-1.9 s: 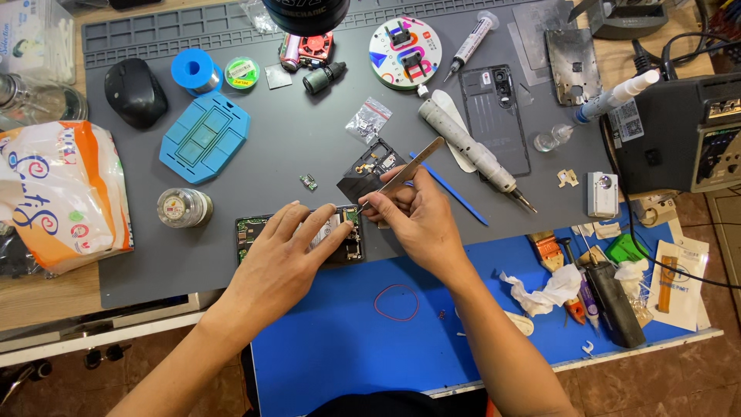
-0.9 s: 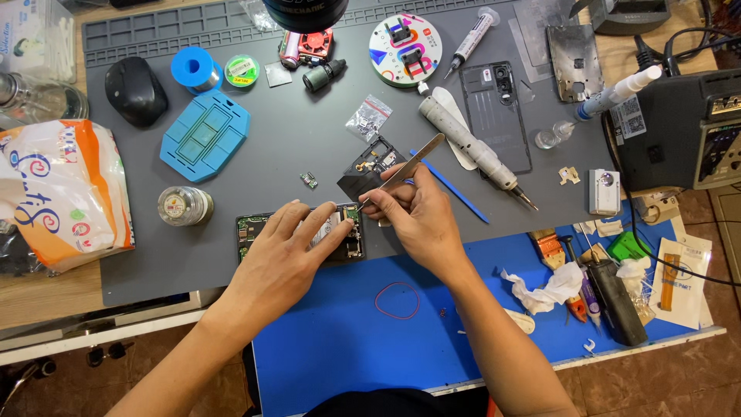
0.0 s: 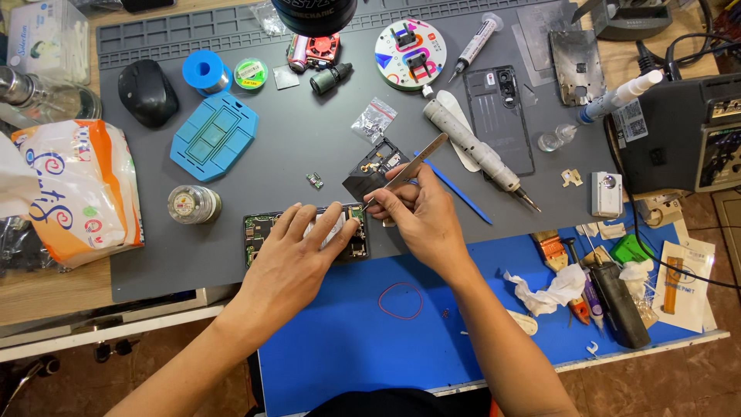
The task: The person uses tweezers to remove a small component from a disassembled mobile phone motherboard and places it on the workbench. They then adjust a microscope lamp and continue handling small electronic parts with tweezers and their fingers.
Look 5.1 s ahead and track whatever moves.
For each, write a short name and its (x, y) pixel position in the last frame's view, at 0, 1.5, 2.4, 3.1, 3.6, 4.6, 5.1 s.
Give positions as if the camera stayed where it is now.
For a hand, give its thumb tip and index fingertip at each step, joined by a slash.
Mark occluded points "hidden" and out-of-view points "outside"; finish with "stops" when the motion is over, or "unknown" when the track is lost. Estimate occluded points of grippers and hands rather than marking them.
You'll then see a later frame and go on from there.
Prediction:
metal tweezers: (408, 170) (419, 173) (416, 190) (391, 218) (388, 218) (396, 217) (395, 217)
disassembled mobile phone: (307, 235) (306, 235) (285, 229) (273, 233) stops
left hand: (322, 245)/(349, 226) (336, 269)/(326, 197) (282, 266)/(302, 219) (330, 267)/(291, 222) (332, 266)/(296, 222) (330, 279)/(326, 244) (333, 279)/(330, 242)
right hand: (373, 190)/(384, 176) (387, 188)/(400, 171) (383, 203)/(394, 187) (359, 228)/(375, 216) (356, 228)/(372, 215) (365, 226)/(380, 216) (364, 227)/(379, 217)

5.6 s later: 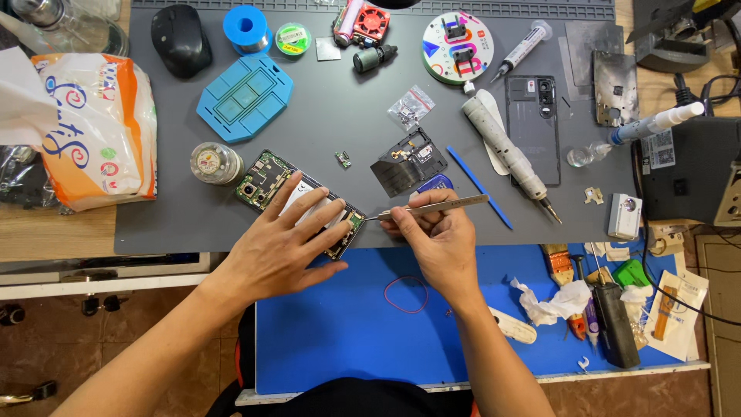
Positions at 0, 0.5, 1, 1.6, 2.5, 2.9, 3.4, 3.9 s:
metal tweezers: (427, 208) (430, 208) (432, 208) (432, 208) (431, 209) (418, 218) (420, 218) (459, 207)
left hand: (350, 261)/(353, 220) (352, 259)/(348, 219) (353, 262)/(351, 207) (335, 246)/(340, 219) (329, 247)/(337, 214) (338, 232)/(331, 211) (340, 257)/(340, 202) (347, 240)/(335, 170)
right hand: (394, 212)/(410, 204) (397, 211)/(413, 204) (401, 209)/(417, 201) (401, 208)/(417, 200) (400, 209)/(416, 200) (386, 227)/(402, 214) (386, 225)/(397, 215) (453, 204)/(447, 200)

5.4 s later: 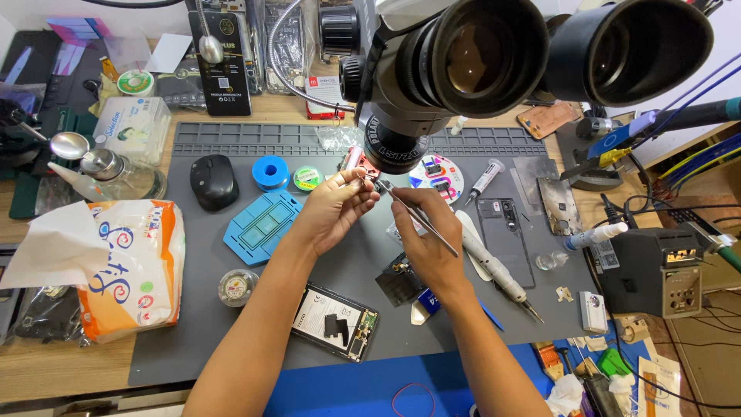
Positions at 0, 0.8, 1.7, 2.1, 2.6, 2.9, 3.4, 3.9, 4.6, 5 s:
metal tweezers: (419, 219) (417, 240) (401, 272) (413, 305) (372, 336) (391, 316) (393, 319) (392, 330) (427, 329) (415, 337)
disassembled mobile phone: (322, 317) (322, 317) (322, 317) (322, 317) (313, 311) (329, 287) stops
small phone component: (373, 180) (383, 200) (376, 252) (358, 267) (297, 295) (327, 299) (362, 300) (362, 296) (357, 285) (357, 289)
left hand: (360, 180)/(365, 171) (381, 197)/(382, 188) (372, 259)/(375, 247) (349, 275)/(354, 269) (287, 302)/(287, 297) (316, 305)/(317, 301) (350, 305)/(352, 295) (354, 300)/(355, 289) (347, 287)/(349, 276) (347, 287)/(350, 276)
right hand: (397, 201)/(396, 189) (391, 211)/(396, 201) (387, 249)/(382, 248) (410, 278)/(414, 257) (339, 344)/(355, 298) (366, 304)/(375, 280) (373, 302)/(371, 294) (371, 303)/(370, 298) (402, 303)/(398, 295) (387, 314)/(385, 313)

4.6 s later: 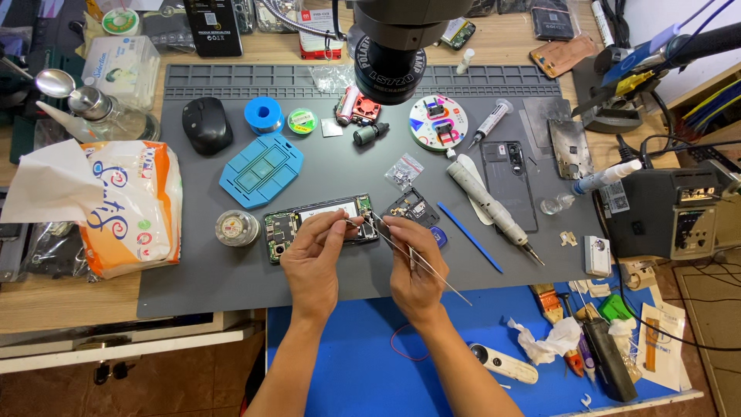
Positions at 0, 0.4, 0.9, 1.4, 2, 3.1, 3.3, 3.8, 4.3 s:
metal tweezers: (420, 261) (407, 268) (406, 266) (407, 267) (413, 265) (409, 264) (409, 265) (413, 264) (404, 273)
small phone component: (351, 221) (351, 225) (352, 225) (354, 227) (353, 226) (352, 227) (352, 227) (352, 227) (372, 233)
left hand: (341, 223)/(342, 211) (341, 223)/(344, 212) (344, 225)/(345, 214) (347, 226)/(349, 217) (347, 228)/(349, 217) (344, 228)/(346, 220) (344, 227)/(346, 220) (345, 228)/(348, 219) (360, 233)/(366, 227)
right hand: (395, 237)/(391, 228) (380, 246)/(377, 244) (378, 244)/(376, 240) (377, 245)/(376, 244) (380, 243)/(379, 240) (377, 241)/(376, 240) (375, 242)/(374, 241) (379, 242)/(378, 240) (378, 240)/(378, 233)

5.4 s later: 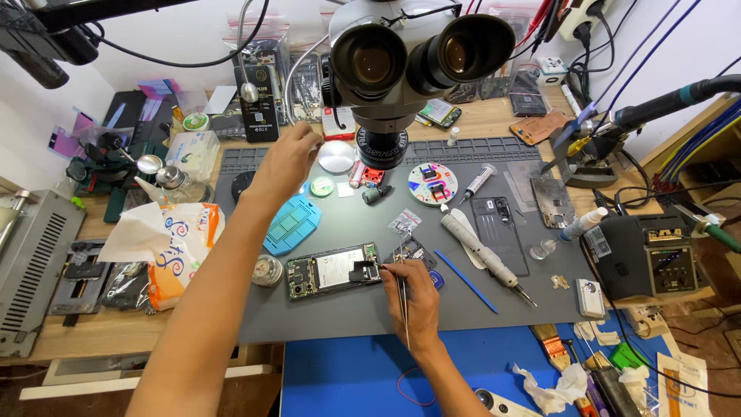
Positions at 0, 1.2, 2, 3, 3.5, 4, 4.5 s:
metal tweezers: (403, 301) (370, 271) (403, 210) (395, 221) (400, 205) (398, 206) (392, 206)
small phone component: (380, 265) (345, 242) (378, 193) (374, 203) (374, 192) stops
silver gooseneck lamp: (336, 156) (308, 186) (350, 164) stops
left hand: (318, 153)/(322, 143) (275, 194)/(272, 168) (328, 159)/(329, 151) (341, 229)/(347, 222) (343, 244)/(349, 236) (340, 257)/(345, 250) (341, 260)/(347, 252)
right hand: (384, 273)/(387, 269) (349, 248)/(352, 248) (386, 196)/(386, 193) (380, 204)/(383, 205) (381, 194)/(382, 192) (375, 193)/(376, 196) (374, 196)/(377, 199)

